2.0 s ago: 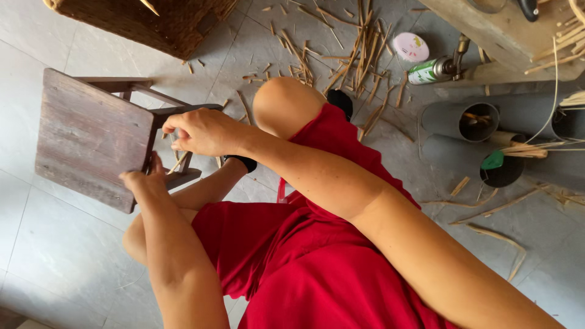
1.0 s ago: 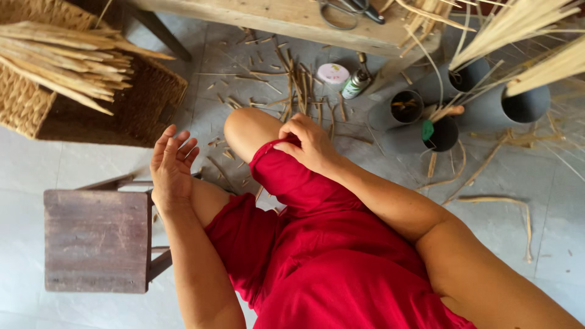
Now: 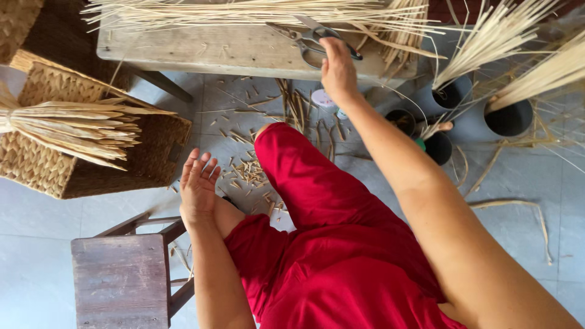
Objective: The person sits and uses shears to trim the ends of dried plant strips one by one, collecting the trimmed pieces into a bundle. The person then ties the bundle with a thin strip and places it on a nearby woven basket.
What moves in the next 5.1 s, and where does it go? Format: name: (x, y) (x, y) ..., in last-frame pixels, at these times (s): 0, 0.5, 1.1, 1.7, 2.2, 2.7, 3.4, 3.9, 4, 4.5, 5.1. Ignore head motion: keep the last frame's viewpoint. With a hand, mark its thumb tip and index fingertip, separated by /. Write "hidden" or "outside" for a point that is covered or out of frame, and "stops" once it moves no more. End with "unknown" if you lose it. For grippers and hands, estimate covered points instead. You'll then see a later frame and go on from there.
metal shears: (303, 40) (291, 46) (278, 43) (288, 46) (288, 46) (288, 46) (288, 46) (288, 46) (288, 46) (276, 40) (305, 58)
left hand: (195, 159)/(196, 147) (200, 152)/(200, 140) (202, 151)/(201, 142) (201, 147)/(201, 136) (199, 148)/(200, 136) (182, 146)/(191, 134) (174, 156)/(181, 140) (175, 156)/(178, 139) (176, 159)/(177, 141) (190, 154)/(189, 140) (195, 153)/(193, 141)
right hand: (321, 51)/(316, 29) (304, 63)/(302, 47) (288, 61)/(286, 38) (344, 44)/(342, 34) (339, 56)/(342, 46) (340, 55)/(345, 43) (340, 57)/(346, 39) (336, 40)/(340, 29) (336, 47)/(337, 36) (288, 55)/(286, 32) (294, 55)/(299, 34)

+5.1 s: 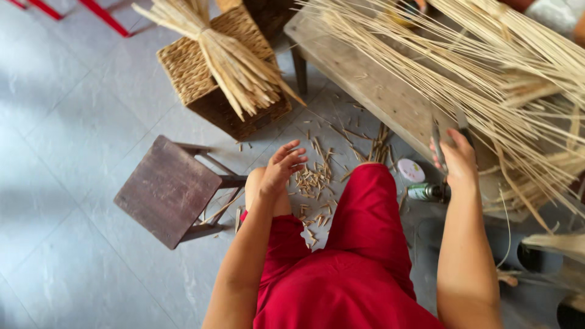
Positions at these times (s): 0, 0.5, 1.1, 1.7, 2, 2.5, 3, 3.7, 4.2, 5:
tied bundle of dried plant strips: (210, 44) (210, 44) (217, 50) (220, 52) outside outside outside outside outside hidden
metal shears: (437, 142) (434, 114) (434, 114) (426, 117) stops
left hand: (299, 148)/(301, 137) (237, 104)/(237, 97) (231, 43)/(183, 35) (246, 73)/(233, 65) (262, 15)/(260, 25) outside/(344, 0) outside outside outside (439, 150)/(439, 163)
right hand: (431, 134)/(445, 120) (421, 127)/(442, 105) (421, 128)/(434, 111) (302, 104)/(313, 65) (292, 73)/(295, 32) outside outside outside (392, 58)/(395, 63) (512, 261)/(502, 252)

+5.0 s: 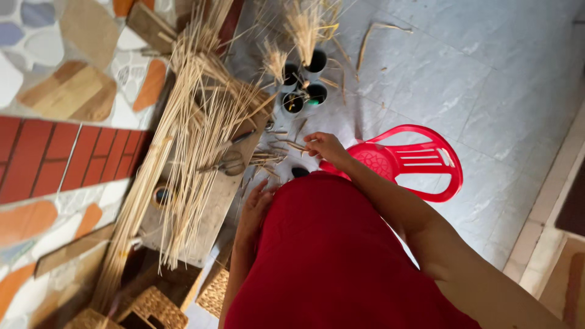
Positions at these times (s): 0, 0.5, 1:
left hand: (266, 194)/(267, 180) (251, 198)/(255, 183) (269, 184)/(273, 172)
right hand: (304, 142)/(300, 139) (300, 173)/(296, 168) (319, 162)/(314, 158)

